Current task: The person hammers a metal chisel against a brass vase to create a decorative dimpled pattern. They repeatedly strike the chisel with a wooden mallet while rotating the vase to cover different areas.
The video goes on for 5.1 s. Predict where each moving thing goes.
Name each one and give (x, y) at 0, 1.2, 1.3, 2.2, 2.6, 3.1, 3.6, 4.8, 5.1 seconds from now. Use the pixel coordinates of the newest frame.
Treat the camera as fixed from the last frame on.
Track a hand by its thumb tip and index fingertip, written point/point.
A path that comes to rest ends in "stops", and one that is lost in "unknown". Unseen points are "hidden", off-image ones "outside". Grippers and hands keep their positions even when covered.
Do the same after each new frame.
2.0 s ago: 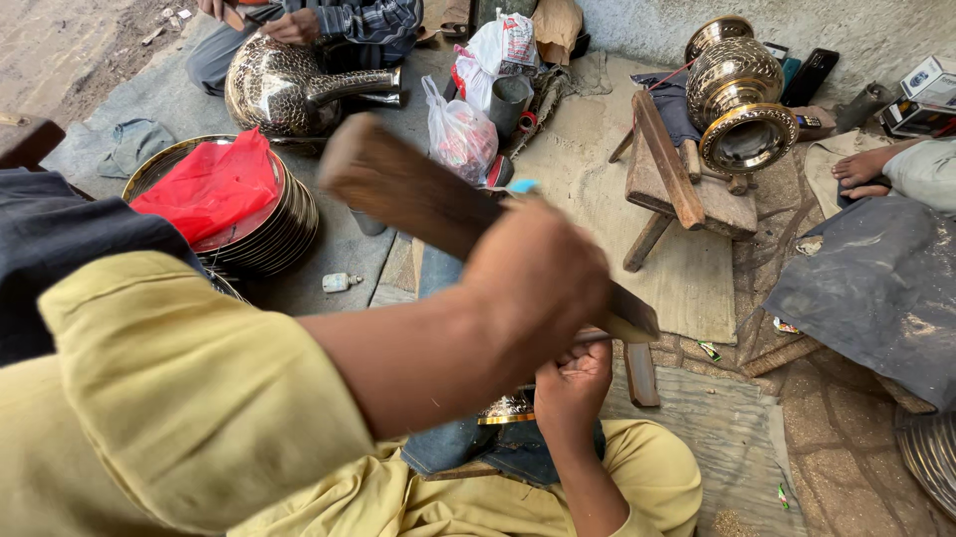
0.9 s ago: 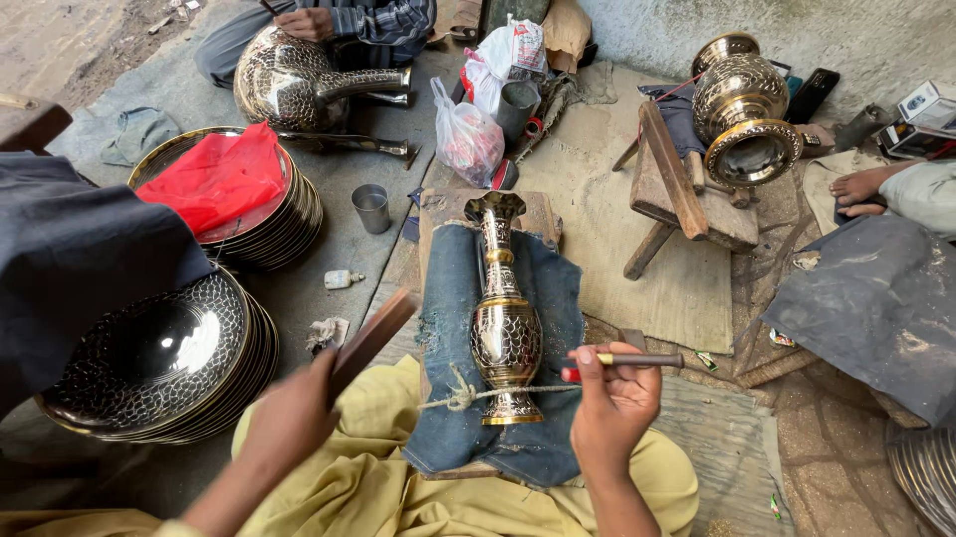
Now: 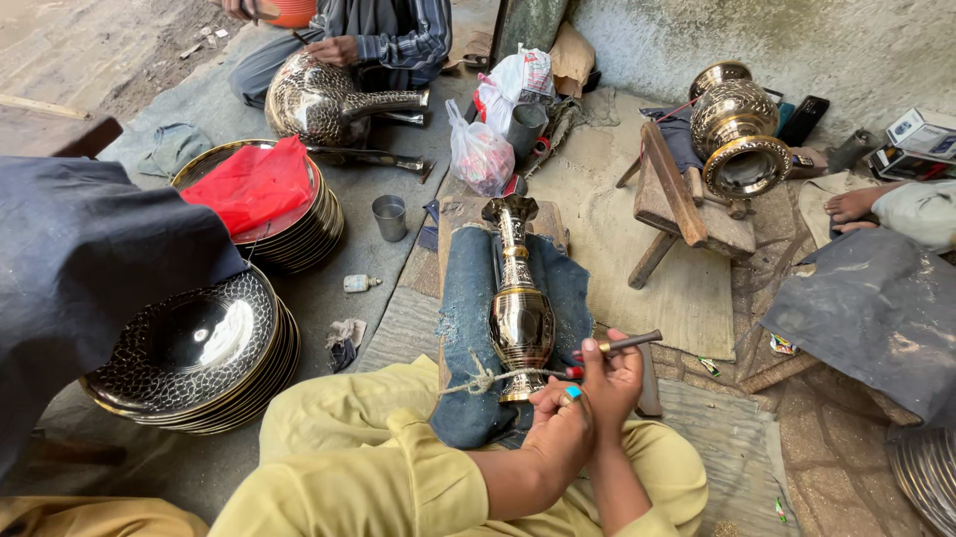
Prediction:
wooden mallet stick: hidden (389, 468) (351, 452) (461, 237) (562, 233) (417, 256) (404, 399) (365, 294) (419, 239)
metal chisel: (617, 345) (528, 292) (523, 296) (563, 307) (587, 331) (552, 304) (497, 290) (505, 295) (532, 285)
left hand: (545, 390)/(548, 382) (408, 471)/(393, 445) (371, 441)/(359, 423) (454, 244)/(505, 200) (573, 256)/(611, 210) (412, 264)/(451, 224) (403, 429)/(401, 356) (367, 317)/(375, 250) (390, 263)/(428, 221)
right hand: (590, 345)/(608, 333) (522, 319)/(515, 284) (520, 321)/(510, 287) (535, 321)/(555, 304) (552, 330)/(577, 328) (530, 325)/(541, 306) (510, 321)/(486, 281) (509, 321)/(500, 287) (518, 317)/(524, 285)

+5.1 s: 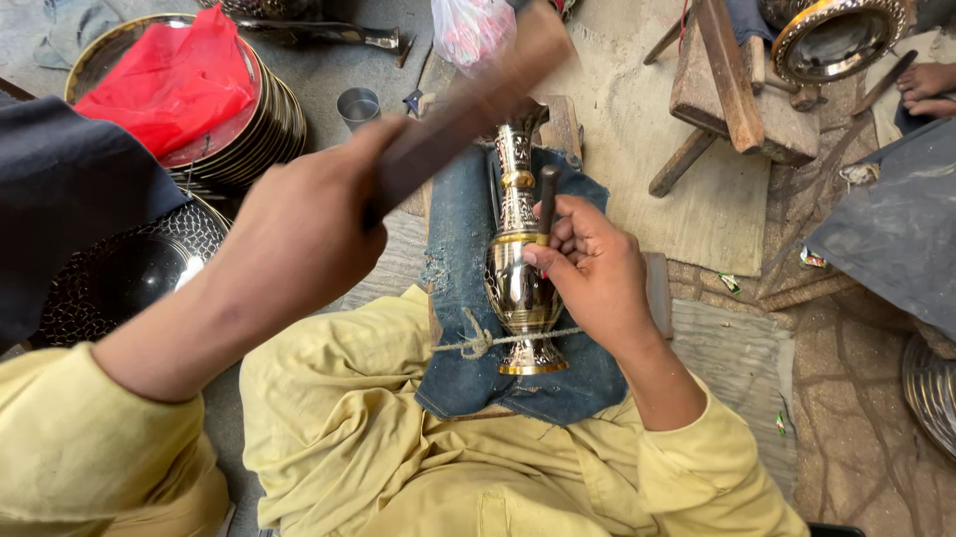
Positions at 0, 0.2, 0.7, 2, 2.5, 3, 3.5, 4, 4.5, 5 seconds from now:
wooden mallet stick: (396, 167) (445, 126) (388, 134) (433, 126) (343, 240) (360, 310) (383, 289) (473, 150) (384, 230) (368, 295)
metal chisel: (545, 212) (570, 215) (590, 229) (561, 207) (512, 217) (488, 237) (578, 209) (595, 216) (547, 213) (521, 227)
left hand: (360, 203)/(406, 139) (389, 159)/(448, 97) (462, 136)/(484, 122) (381, 160)/(421, 111) (341, 258)/(355, 172) (379, 322)/(344, 267) (381, 296)/(405, 245) (522, 135)/(555, 98) (377, 247)/(407, 163) (391, 328)/(353, 259)
right hand: (528, 252)/(535, 211) (538, 243)/(558, 207) (549, 250)/(582, 224) (530, 244)/(549, 219) (513, 256)/(508, 224) (514, 264)/(492, 235) (543, 237)/(569, 198) (553, 229)/(586, 216) (532, 239)/(534, 201) (527, 261)/(516, 227)

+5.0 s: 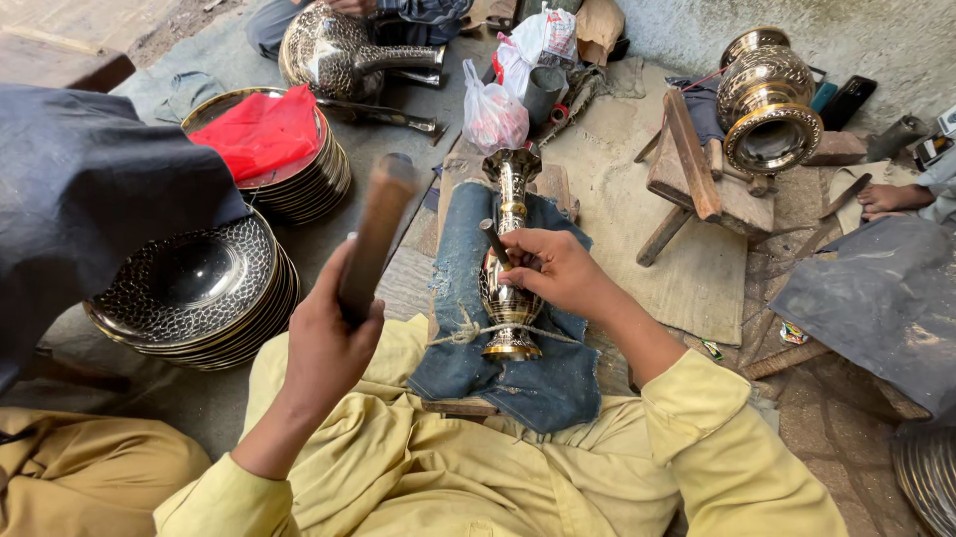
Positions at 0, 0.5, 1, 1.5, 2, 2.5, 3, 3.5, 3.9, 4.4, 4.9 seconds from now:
wooden mallet stick: (363, 272) (385, 332) (382, 315) (381, 236) (413, 176) (515, 169) (397, 187) (498, 206) (466, 207) (497, 209) (412, 166)
metal chisel: (499, 251) (486, 293) (503, 255) (511, 256) (560, 253) (586, 283) (571, 270) (580, 298) (576, 294) (571, 290) (556, 260)
left hand: (377, 307)/(357, 238) (387, 346)/(366, 294) (383, 336)/(382, 274) (371, 270)/(393, 201) (461, 173)/(484, 158) (563, 207)/(573, 187) (456, 206)/(460, 203) (535, 235)/(553, 202) (522, 258)/(575, 198) (518, 226)/(549, 188) (407, 178)/(456, 128)
right hand: (501, 279)/(496, 251) (511, 302)/(487, 290) (510, 284)/(492, 255) (510, 282)/(510, 256) (534, 267)/(553, 247) (549, 281)/(575, 285) (537, 276)/(562, 259) (544, 293)/(571, 293) (544, 298)/(562, 295) (536, 287)/(555, 286) (522, 273)/(542, 263)

